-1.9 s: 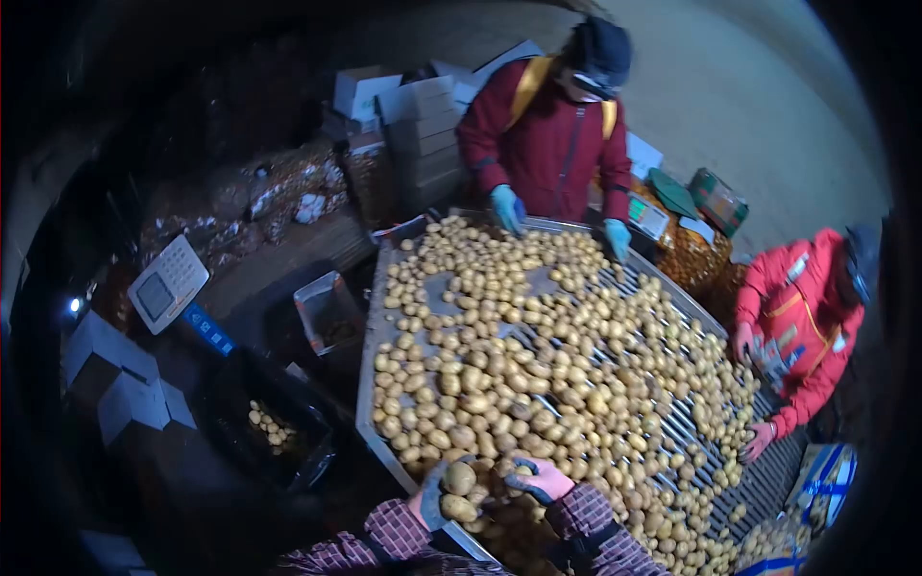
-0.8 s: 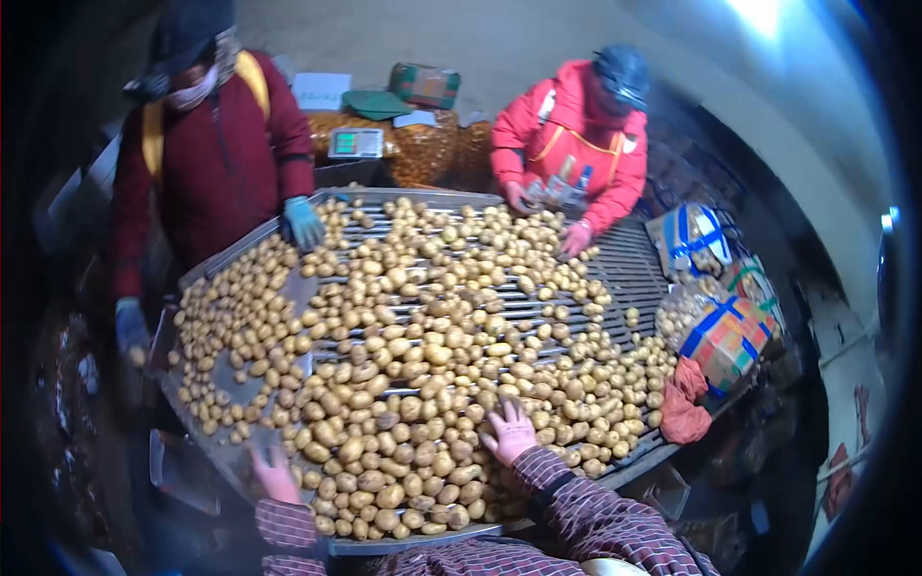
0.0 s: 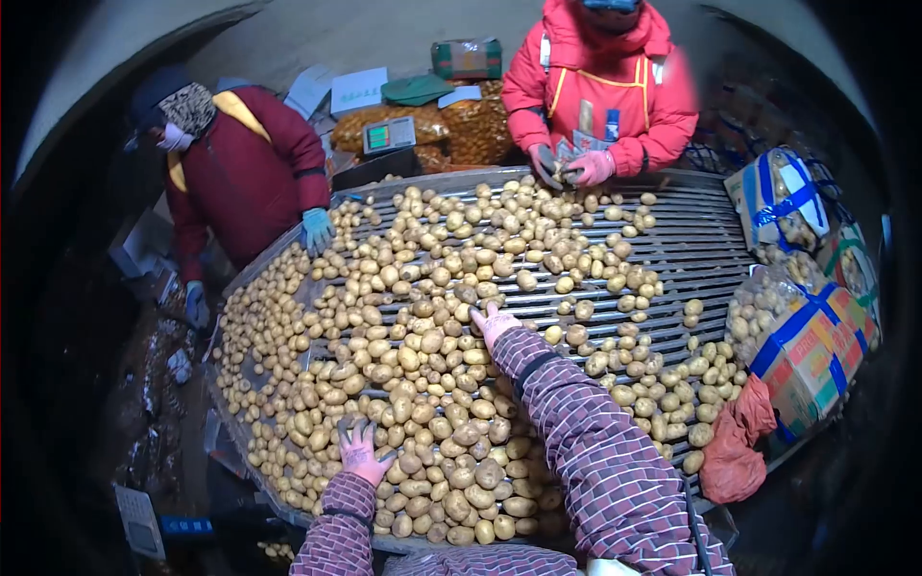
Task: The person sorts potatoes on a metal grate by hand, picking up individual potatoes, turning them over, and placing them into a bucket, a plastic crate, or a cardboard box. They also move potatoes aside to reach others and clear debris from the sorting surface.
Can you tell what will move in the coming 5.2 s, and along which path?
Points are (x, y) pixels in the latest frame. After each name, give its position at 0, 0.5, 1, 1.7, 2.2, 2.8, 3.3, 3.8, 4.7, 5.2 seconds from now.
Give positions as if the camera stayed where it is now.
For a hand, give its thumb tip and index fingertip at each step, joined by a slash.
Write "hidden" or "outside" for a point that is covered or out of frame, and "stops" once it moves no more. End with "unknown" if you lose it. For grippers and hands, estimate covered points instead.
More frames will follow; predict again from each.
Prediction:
crumpled red sack: (736, 444) (736, 444) (736, 444) (736, 444) (745, 435) (719, 386) (749, 435) stops
brownish potato: hidden (475, 368) (300, 494) hidden hidden hidden hidden hidden hidden hidden
large oval potato: hidden hidden hidden hidden hidden hidden hidden hidden (567, 479) (572, 500)
left hand: (395, 456)/(373, 423) (394, 455)/(377, 431) (290, 494)/(295, 476) (364, 459)/(357, 439) (468, 489)/(453, 463) (480, 483)/(468, 464) (471, 480)/(460, 463) (472, 481)/(462, 464) (559, 469)/(564, 454) (573, 485)/(576, 480)
right hand: (496, 345)/(474, 312) (465, 392)/(471, 352) (369, 514)/(364, 486) (475, 531)/(482, 510) (709, 458)/(743, 432) (707, 397)/(706, 368) (740, 447)/(751, 427) (722, 436)/(731, 414) (615, 385)/(619, 357) (690, 331)/(696, 319)

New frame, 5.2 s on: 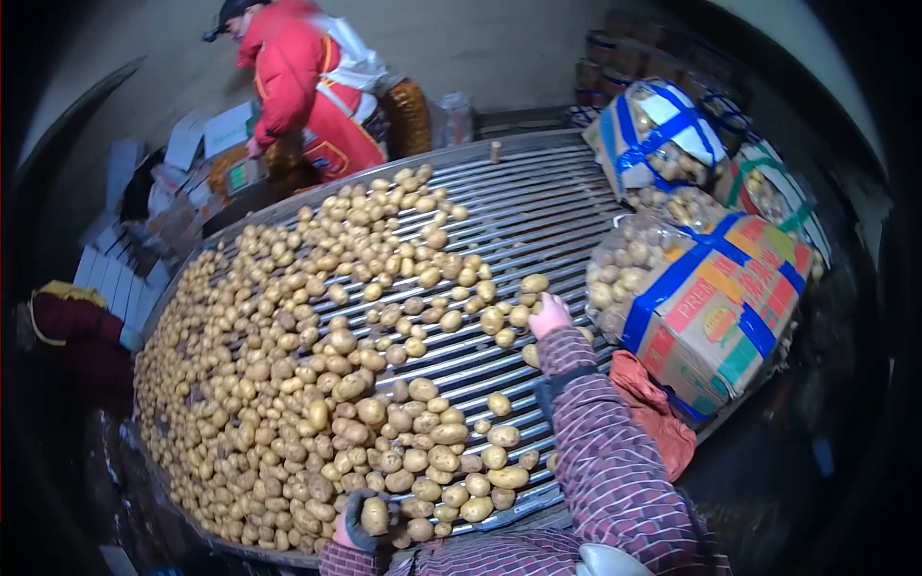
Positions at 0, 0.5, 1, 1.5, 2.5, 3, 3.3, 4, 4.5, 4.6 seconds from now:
large oval potato: (375, 516) (379, 507) (384, 516) (381, 513) (254, 503) (151, 528) (158, 512) outside outside hidden
handful of potatoes: hidden (570, 316) (458, 333) (336, 345) (250, 474) (130, 507) hidden hidden hidden hidden
left hand: (372, 501)/(378, 495) (387, 497)/(388, 485) (373, 498)/(386, 493) (370, 496)/(383, 489) (239, 486)/(230, 462) (136, 523)/(136, 517) (157, 519)/(151, 504) (308, 519)/(307, 500) (355, 535)/(359, 513) (354, 535)/(355, 511)
right hand: (530, 312)/(537, 297) (557, 325)/(569, 304) (376, 340)/(376, 333) (354, 375)/(351, 359) (244, 467)/(244, 450) (136, 502)/(137, 493) (169, 498)/(170, 495) outside outside (570, 570)/(586, 561)

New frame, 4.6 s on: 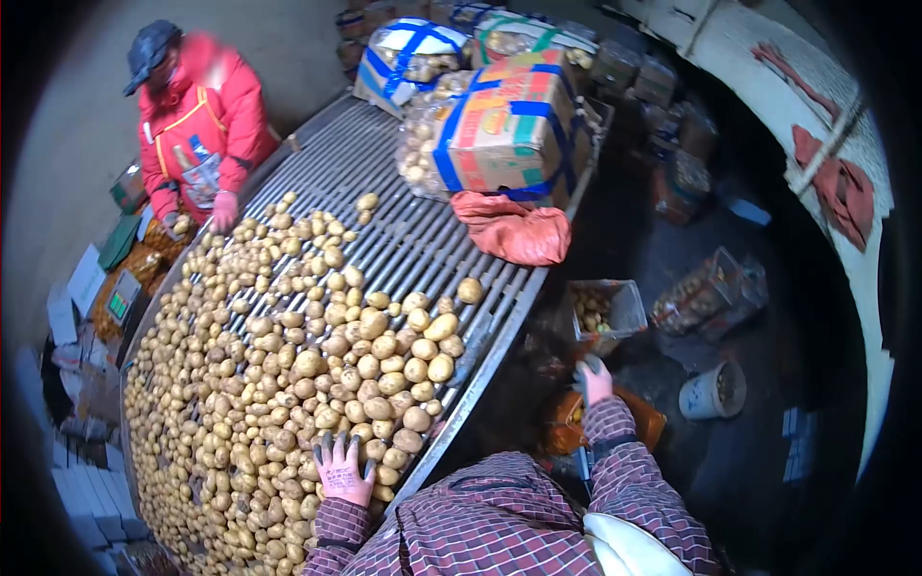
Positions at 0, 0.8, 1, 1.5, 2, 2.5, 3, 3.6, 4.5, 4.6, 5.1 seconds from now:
pair of potatoes: hidden hidden hidden hidden hidden hidden hidden (424, 294) (409, 314) (411, 312) (410, 335)
left hand: (374, 464)/(356, 440) (373, 459)/(339, 440) (373, 459)/(340, 442) (371, 457)/(338, 441) (372, 457)/(340, 444) (374, 454)/(340, 432) (397, 370)/(384, 332) (347, 388)/(322, 369) (368, 323)/(361, 301) (371, 326)/(369, 308) (287, 367)/(267, 348)
right hand: (568, 372)/(576, 360) (348, 366)/(336, 349) (312, 375)/(294, 363) (262, 340)/(251, 329) (329, 314)/(309, 301) (468, 285)/(470, 269) (441, 325)/(428, 299) (417, 284)/(409, 285) (398, 306)/(390, 306) (401, 303)/(392, 304) (400, 326)/(390, 328)

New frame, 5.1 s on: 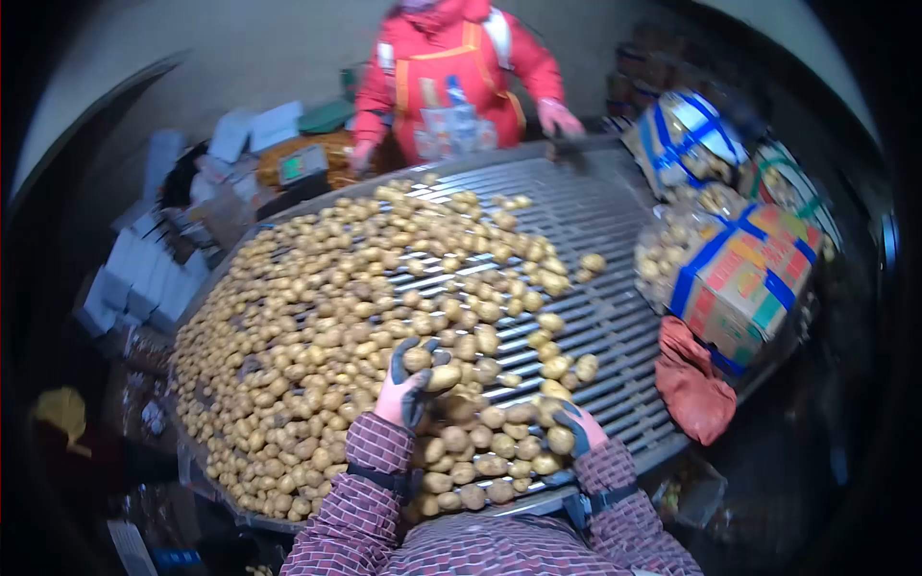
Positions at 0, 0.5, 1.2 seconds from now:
pair of potatoes: (555, 425) (470, 469) (442, 520)
handful of potatoes: (431, 369) (216, 494) hidden
left hand: (432, 379)/(424, 347) (199, 488)/(204, 484) (311, 422)/(293, 383)
right hand: (554, 414)/(542, 404) (471, 449)/(457, 452) (435, 510)/(448, 497)

